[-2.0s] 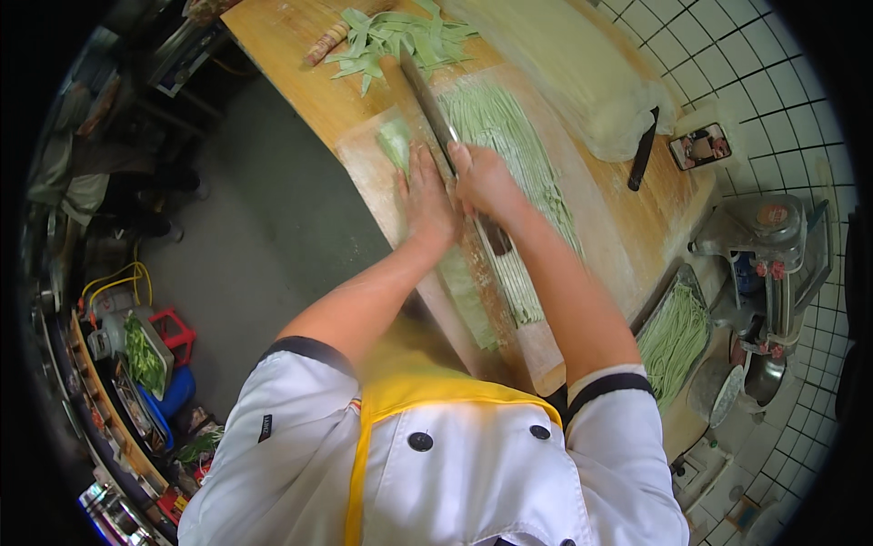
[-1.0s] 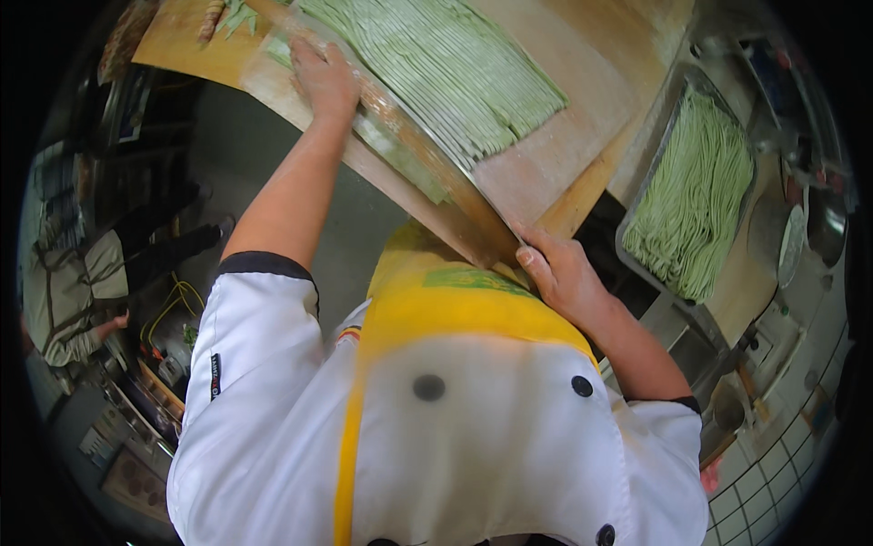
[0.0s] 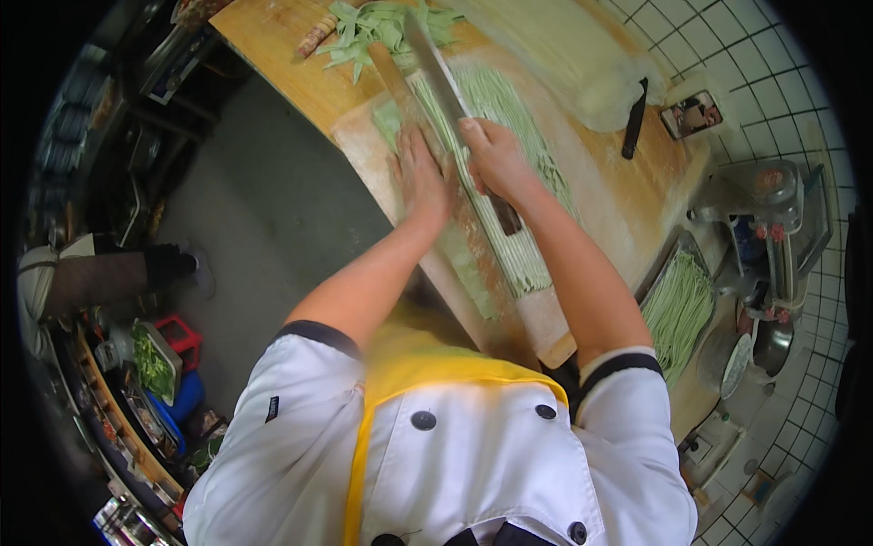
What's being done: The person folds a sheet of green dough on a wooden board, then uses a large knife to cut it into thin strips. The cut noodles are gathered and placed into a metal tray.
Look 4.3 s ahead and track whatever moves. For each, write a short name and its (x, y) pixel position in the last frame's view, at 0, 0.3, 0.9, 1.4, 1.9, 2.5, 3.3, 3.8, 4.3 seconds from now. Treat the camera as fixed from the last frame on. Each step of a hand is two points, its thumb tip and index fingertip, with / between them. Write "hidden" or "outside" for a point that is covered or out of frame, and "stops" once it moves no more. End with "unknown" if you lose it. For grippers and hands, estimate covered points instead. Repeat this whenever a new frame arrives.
large steel cleaver: (449, 98) (509, 270) (511, 303) (450, 152) (501, 147) (514, 316) (472, 222) (426, 85) (507, 315)
long wooden rolling pin: (454, 195) (452, 226) (447, 222) (444, 191) (457, 205) (441, 234) (444, 203) (445, 193) (439, 225)
left hand: (449, 157)/(409, 125) (438, 146)/(396, 118) (433, 144)/(399, 114) (443, 163)/(411, 128) (448, 148)/(405, 120) (424, 131)/(393, 108) (432, 151)/(401, 118) (441, 155)/(402, 122) (427, 141)/(390, 116)
right hand: (466, 126)/(460, 143) (531, 323)/(527, 301) (528, 354)/(524, 331) (472, 199)/(470, 207) (518, 200)/(515, 194) (529, 368)/(523, 345) (497, 273)/(492, 262) (448, 108)/(450, 141) (522, 361)/(522, 336)

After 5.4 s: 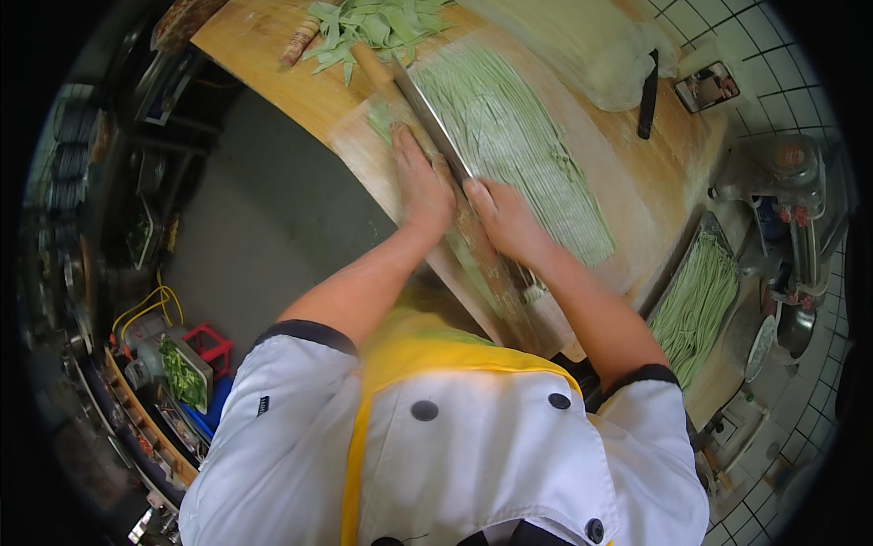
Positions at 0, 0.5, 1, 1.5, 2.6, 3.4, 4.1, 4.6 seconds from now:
large steel cleaver: (441, 138) (509, 176) (525, 328) (498, 264) (513, 269) (498, 273) (407, 101) (515, 261)
long wooden rolling pin: (454, 194) (463, 212) (451, 232) (447, 218) (456, 226) (443, 219) (446, 201) (449, 225)
left hand: (440, 158)/(401, 127) (444, 154)/(397, 125) (426, 147)/(400, 113) (426, 156)/(392, 125) (434, 151)/(394, 121) (425, 154)/(390, 125) (439, 164)/(399, 130) (428, 160)/(394, 129)
right hand: (471, 190)/(468, 198) (528, 226)/(523, 224) (547, 378)/(543, 356) (531, 332)/(522, 313) (538, 325)/(534, 304) (527, 335)/(521, 316) (422, 122)/(433, 152) (533, 328)/(533, 303)

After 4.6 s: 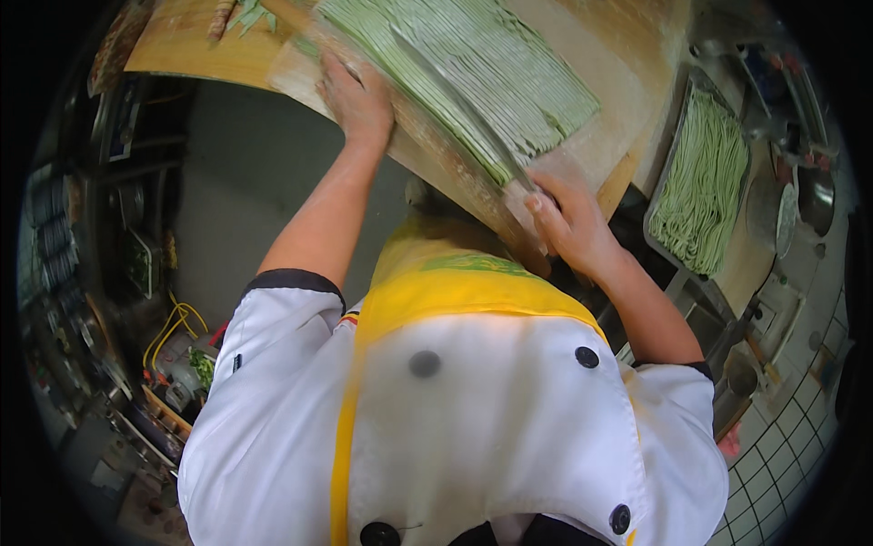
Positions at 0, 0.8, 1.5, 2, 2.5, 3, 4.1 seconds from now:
large steel cleaver: (484, 130) (465, 150) (284, 7) (463, 132) (480, 166) (399, 89) (564, 40)
long wooden rolling pin: (412, 123) (404, 114) (374, 89) (407, 124) (410, 124) (370, 89) (374, 86)
left hand: (369, 65)/(328, 50) (368, 62)/(325, 50) (381, 74)/(331, 59) (370, 68)/(324, 52) (364, 67)/(323, 47) (374, 76)/(328, 54) (372, 67)/(363, 37)
right hand: (526, 197)/(520, 174) (515, 216)/(507, 196) (327, 12)/(349, 34) (519, 209)/(519, 177) (528, 236)/(517, 213) (450, 140)/(451, 133) (592, 124)/(592, 105)

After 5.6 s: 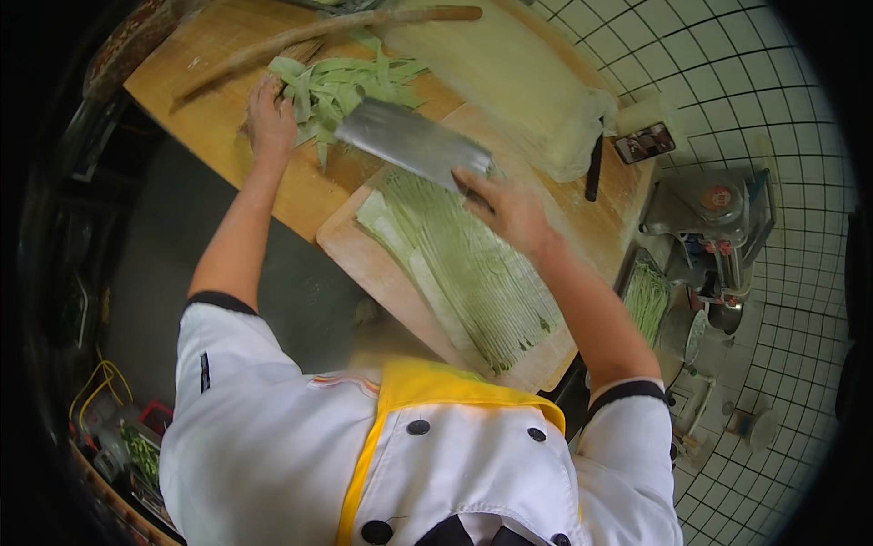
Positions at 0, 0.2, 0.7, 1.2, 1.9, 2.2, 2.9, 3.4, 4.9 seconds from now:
large steel cleaver: (430, 150) (415, 111) (429, 103) stops
green dough sheet cut into noodles: (461, 259) (461, 259) (461, 259) (461, 259) (461, 259) (470, 253) (462, 236) (483, 237) (572, 227)
wide green dough strip: (413, 270) (413, 270) (413, 270) (391, 265) (390, 179) (390, 129) stops
left hand: (284, 100)/(276, 76) (298, 181)/(288, 152) (408, 276)/(374, 251) (402, 239)/(373, 235) (457, 310)/(441, 292) (477, 322)/(467, 318) (492, 274)/(483, 273) (518, 237)/(518, 230) (621, 242)/(603, 212)
right hand: (473, 208)/(463, 174) (459, 134)/(450, 111) (565, 243)/(567, 226) (589, 343)/(588, 328) (571, 289)/(573, 271) (541, 250)/(545, 244) (510, 274)/(514, 258) (524, 243)/(502, 233) (615, 226)/(587, 211)

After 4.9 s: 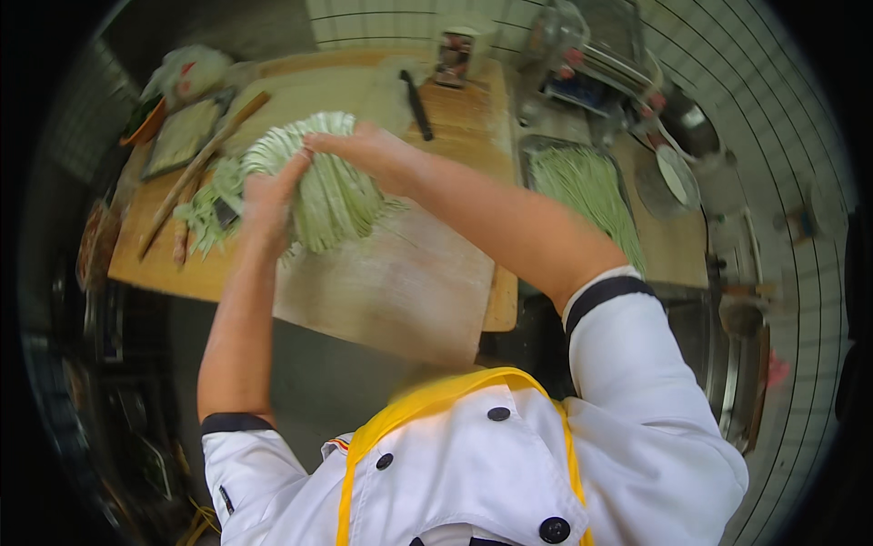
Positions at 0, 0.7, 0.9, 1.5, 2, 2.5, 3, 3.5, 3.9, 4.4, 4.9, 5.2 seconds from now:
green dough sheet cut into noodles: (316, 171) (626, 153) (614, 162) (580, 219) stops
rectangular metal tray: (584, 202) (584, 202) (584, 202) (584, 202) (584, 202) (584, 202) (584, 202) (584, 202) (593, 219) (579, 222) stops
small bunch of green noodle bits: (389, 207) (389, 207) (389, 207) (389, 207) (389, 207) (368, 205) (372, 207) (567, 132) hidden hidden hidden hidden
left hand: (307, 148)/(306, 143) (646, 119)/(630, 121) (617, 145)/(604, 136) (573, 225)/(569, 235) (548, 232)/(528, 218) (357, 217)/(366, 190) (363, 212)/(359, 205) (533, 142)/(524, 141) (555, 243)/(531, 215) (551, 153)/(532, 144) (577, 151)/(567, 146) (585, 156)/(573, 158)
right hand: (313, 142)/(317, 152) (642, 118)/(620, 119) (642, 151)/(623, 141) (591, 228)/(581, 229) (620, 231)/(617, 223) (597, 286)/(596, 263) (570, 323)/(565, 308) (587, 308)/(579, 295) (643, 288)/(647, 275) (628, 281)/(631, 273) (621, 288)/(627, 277) (631, 280)/(630, 271)

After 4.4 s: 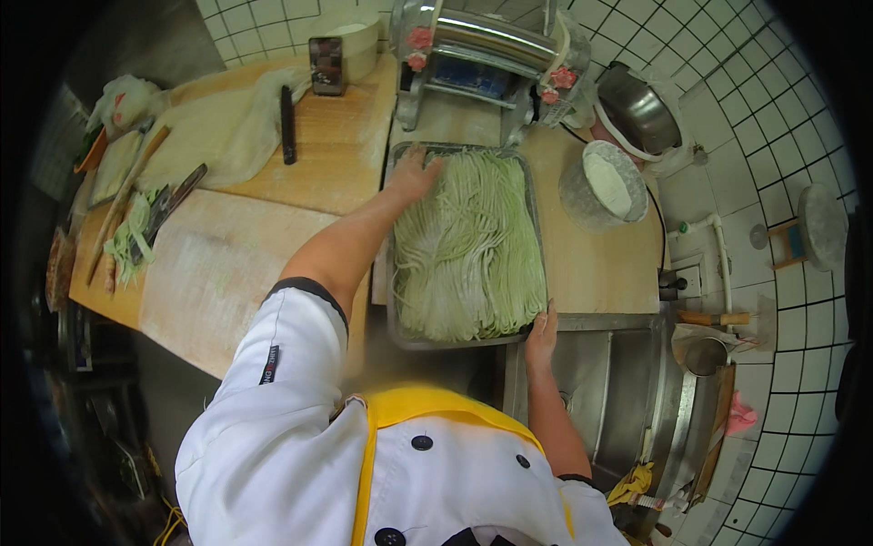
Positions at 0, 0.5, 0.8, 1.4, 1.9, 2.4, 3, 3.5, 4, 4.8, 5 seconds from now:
green dough sheet cut into noodles: (467, 247) (467, 247) (467, 247) (467, 247) (467, 247) (467, 247) (451, 239) (459, 237) (455, 255) (364, 269) (349, 272)
rectangular metal tray: (467, 246) (465, 249) (464, 253) (463, 246) (464, 242) (468, 241) (451, 235) (463, 234) (458, 251) (393, 263) (377, 267)
left hand: (439, 161)/(423, 150) (475, 155)/(469, 149) (489, 161)/(480, 162) (408, 212)/(388, 186) (427, 234)/(402, 210) (407, 276)/(386, 257) (380, 290)/(373, 281) (404, 257)/(380, 233) (396, 278)/(385, 285) (304, 295)/(302, 302) (286, 296)/(287, 301)
right hand: (540, 313)/(549, 301) (533, 319)/(545, 305) (542, 313)/(547, 300) (548, 311)/(548, 297) (548, 306)/(549, 294) (551, 321)/(539, 313) (536, 314)/(533, 308) (537, 255)/(548, 242) (543, 250)/(532, 247) (481, 264)/(475, 260) (465, 272)/(459, 271)

